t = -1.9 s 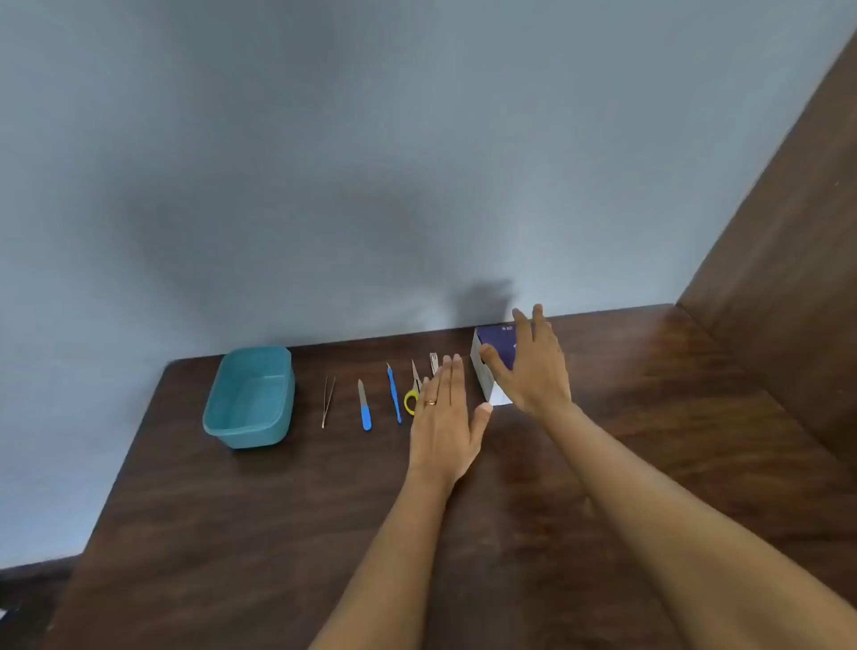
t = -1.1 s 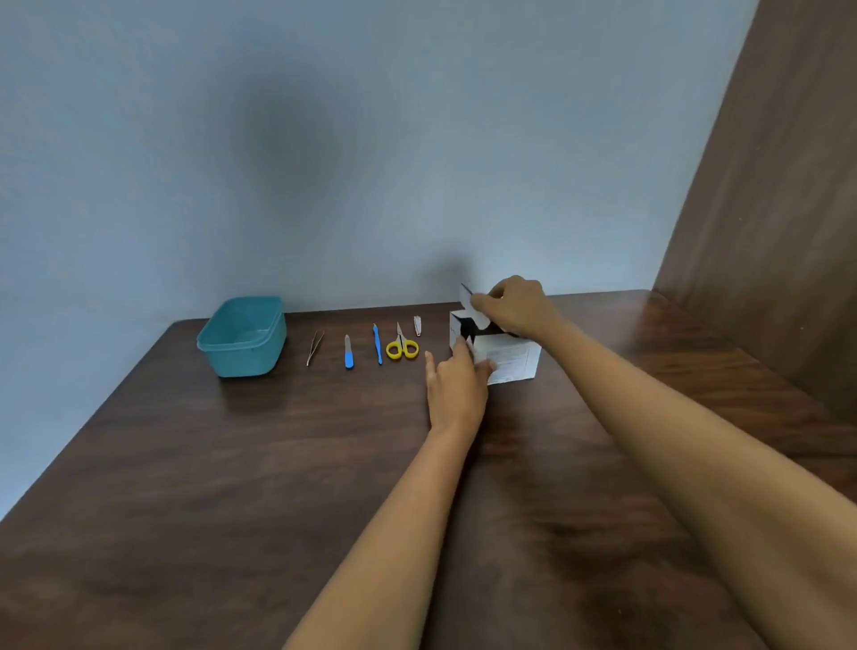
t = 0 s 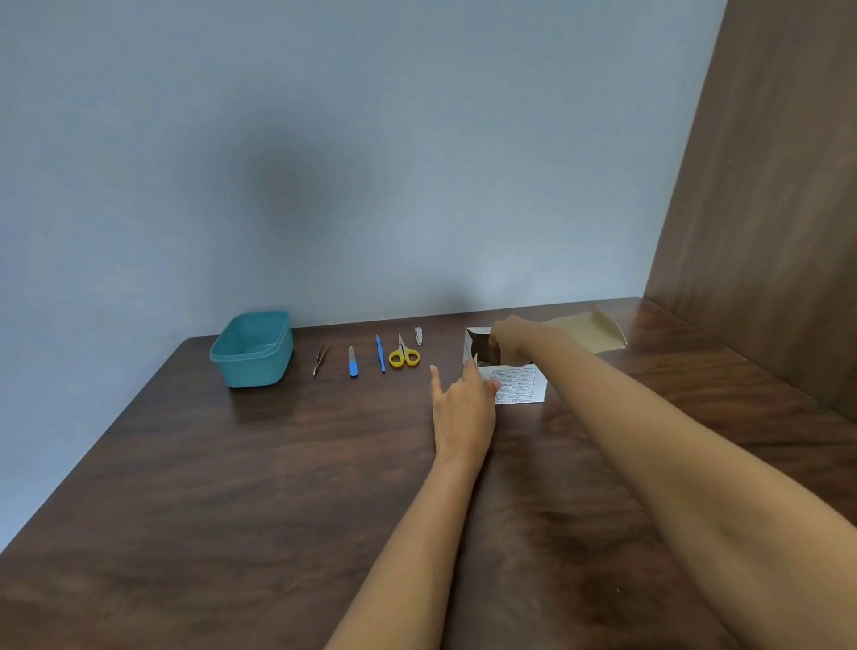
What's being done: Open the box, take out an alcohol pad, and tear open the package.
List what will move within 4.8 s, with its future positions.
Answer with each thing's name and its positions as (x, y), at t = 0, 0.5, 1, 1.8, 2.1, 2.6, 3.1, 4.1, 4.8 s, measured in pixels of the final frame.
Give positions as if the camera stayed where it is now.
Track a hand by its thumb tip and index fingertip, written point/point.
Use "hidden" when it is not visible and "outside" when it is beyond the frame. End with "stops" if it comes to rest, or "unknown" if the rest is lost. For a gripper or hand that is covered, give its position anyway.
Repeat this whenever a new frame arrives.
white cardboard box with purple lid: (509, 373) (511, 364) (519, 355) stops
printed alcohol pad wrapper: hidden (515, 339) (499, 356) (474, 394) stops
left hand: (491, 377)/(469, 355) (496, 372)/(473, 353) (478, 374)/(479, 379) (462, 386)/(461, 391) (459, 382)/(457, 386) (476, 390)/(468, 383) (474, 389)/(465, 380) stops
right hand: (497, 354)/(507, 365) (521, 329)/(505, 331) (517, 360)/(522, 349) (489, 396)/(490, 392) (487, 398)/(488, 392) (486, 398)/(480, 403) (487, 397)/(482, 398) (483, 400)/(491, 394) (488, 400)/(496, 391)

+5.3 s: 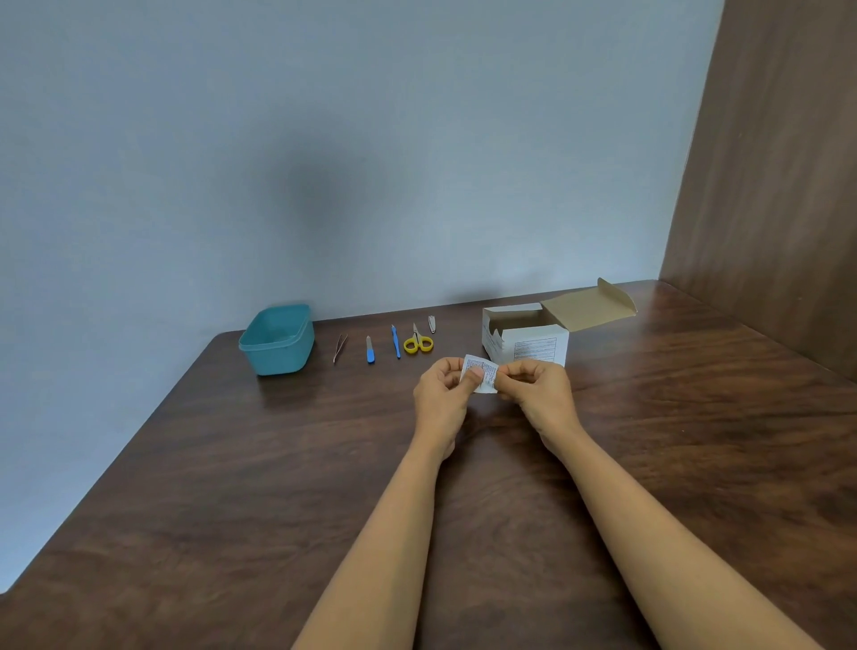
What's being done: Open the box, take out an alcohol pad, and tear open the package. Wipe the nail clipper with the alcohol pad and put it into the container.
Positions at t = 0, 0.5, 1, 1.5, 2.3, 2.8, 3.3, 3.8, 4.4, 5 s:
white alcohol pad: hidden hidden hidden (507, 362) (501, 362) (499, 362) (499, 361) (476, 372) (450, 389) (469, 373)
silver nail clipper: (433, 323) (433, 323) (433, 323) (433, 323) hidden hidden (443, 314) (440, 401) (430, 394) (451, 400)
left hand: (478, 369)/(476, 366) (479, 366)/(474, 362) (474, 362)/(470, 358) (462, 363)/(457, 355) (435, 315)/(420, 318) (431, 319)/(425, 313) (451, 324)/(439, 318) (450, 398)/(438, 383) (436, 388)/(428, 374) (460, 400)/(451, 388)
right hand: (492, 378)/(491, 380) (492, 376)/(488, 379) (492, 372)/(488, 382) (516, 369)/(522, 362) (509, 368)/(508, 361) (507, 367)/(506, 361) (507, 367)/(507, 361) (483, 376)/(478, 366) (457, 390)/(451, 382) (464, 378)/(463, 373)

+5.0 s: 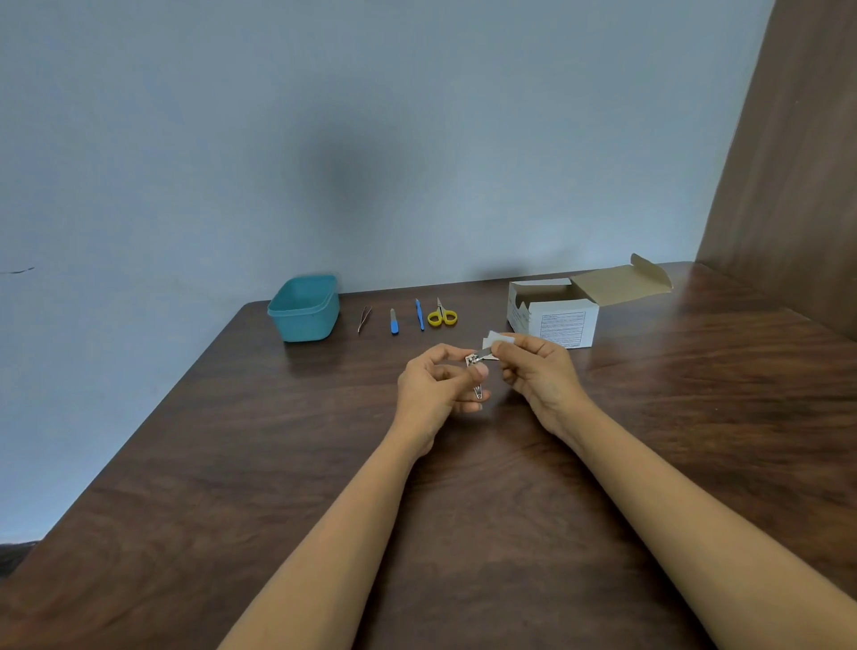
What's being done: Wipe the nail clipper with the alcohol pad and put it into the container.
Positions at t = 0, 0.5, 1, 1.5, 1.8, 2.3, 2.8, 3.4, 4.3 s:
white alcohol pad: (495, 342) (479, 347) (484, 345) (474, 358) (481, 358) (489, 356) (483, 356) (485, 354) (488, 361)
left hand: (486, 367)/(477, 356) (485, 365)/(468, 355) (488, 372)/(468, 373) (488, 382)/(479, 374) (490, 382)/(486, 368) (486, 379)/(491, 390) stops
right hand: (490, 347)/(489, 341) (486, 350)/(482, 344) (483, 352)/(486, 344) (475, 364)/(470, 356) (478, 359)/(477, 355) (479, 363)/(486, 357) (483, 363)/(483, 356) (486, 359)/(484, 358) (485, 368)/(489, 368)

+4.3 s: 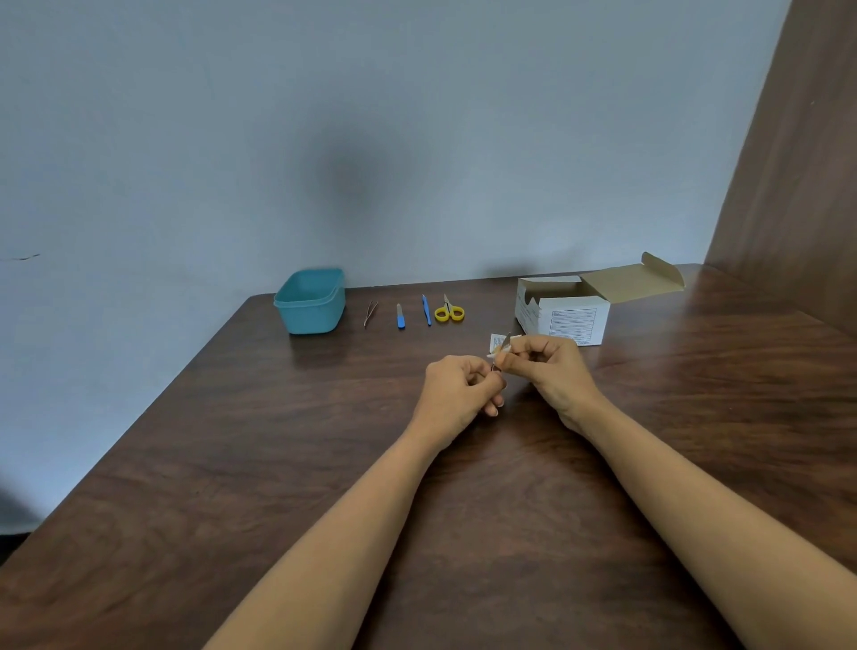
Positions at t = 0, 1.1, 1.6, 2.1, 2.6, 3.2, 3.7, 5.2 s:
silver nail clipper: (498, 363) (502, 364) (504, 369) (508, 368) (510, 364) (501, 368) (502, 368) (514, 370)
right hand: (495, 361)/(498, 361) (494, 351)/(497, 359) (495, 354)/(502, 359) (502, 347)/(505, 344) (509, 335)/(503, 340) (499, 362)/(501, 340) (497, 355)/(519, 338) (496, 343)/(516, 339)

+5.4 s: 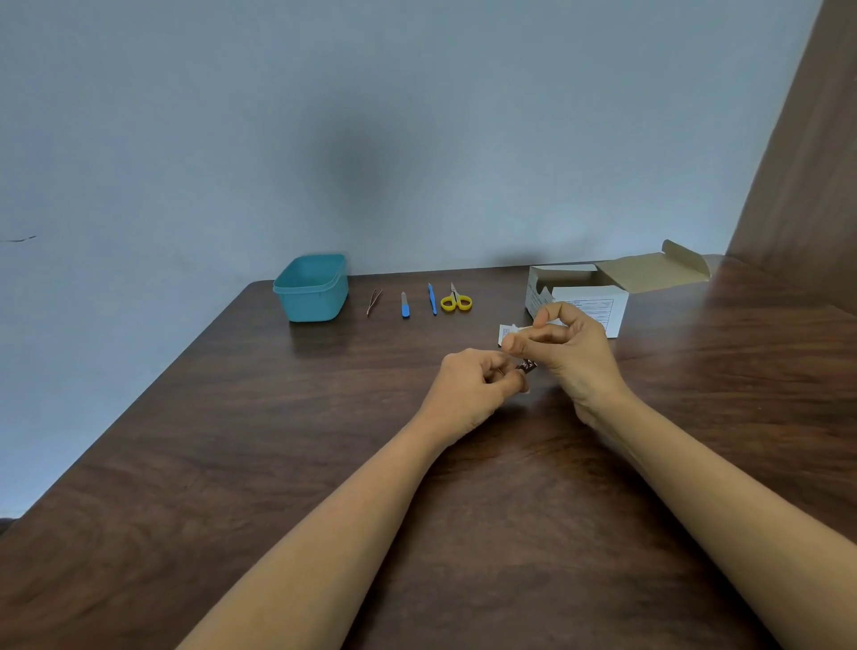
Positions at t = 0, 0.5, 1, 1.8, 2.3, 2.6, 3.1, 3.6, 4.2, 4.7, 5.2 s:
white alcohol pad: (512, 342) (508, 337) (535, 323) (516, 323) (522, 335) (521, 333) (526, 334) (525, 334) (529, 336) (513, 330) (519, 330)
silver nail clipper: (526, 365) (528, 365) (532, 355) (505, 333) stops
left hand: (520, 375)/(524, 387) (521, 378)/(528, 390) (526, 364)/(530, 379) (506, 340)/(517, 355) stops
right hand: (501, 343)/(535, 324) (511, 326)/(514, 324) (539, 319)/(540, 311) (513, 338)/(509, 319) (508, 339)/(510, 327) (511, 338)/(508, 325) (511, 339)/(513, 328) (509, 337)/(510, 328) (512, 339)/(514, 328) (506, 339)/(501, 317) (507, 337)/(502, 321)

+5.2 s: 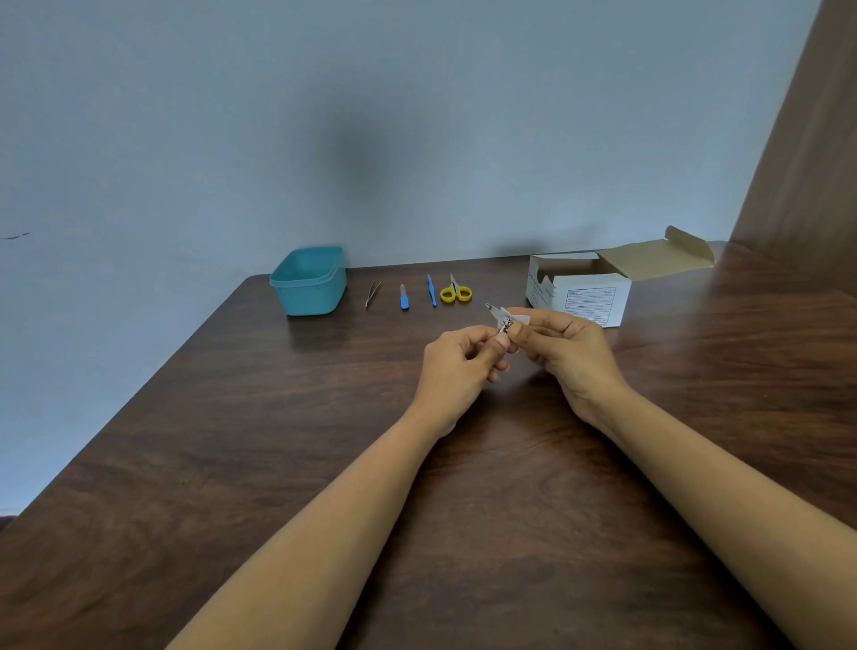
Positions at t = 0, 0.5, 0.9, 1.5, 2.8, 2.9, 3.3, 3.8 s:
white alcohol pad: (520, 320) (523, 314) (520, 316) (526, 319) (521, 330) (519, 333) (515, 347) (505, 352)
silver nail clipper: (505, 324) (509, 321) (509, 315) (507, 316) (518, 303) (514, 303) (490, 317) (488, 319)
left hand: (503, 333)/(515, 344) (504, 332)/(515, 336) (506, 332)/(519, 344) (505, 345)/(522, 358) (500, 326)/(510, 333) (495, 324)/(505, 322) (492, 321)/(499, 310) (488, 320)/(501, 313)
right hand: (508, 328)/(503, 312) (514, 319)/(507, 317) (506, 322)/(500, 324) (506, 324)/(504, 319) (517, 306)/(508, 332) (514, 307)/(505, 336) (504, 314)/(499, 343) (496, 320)/(491, 349)

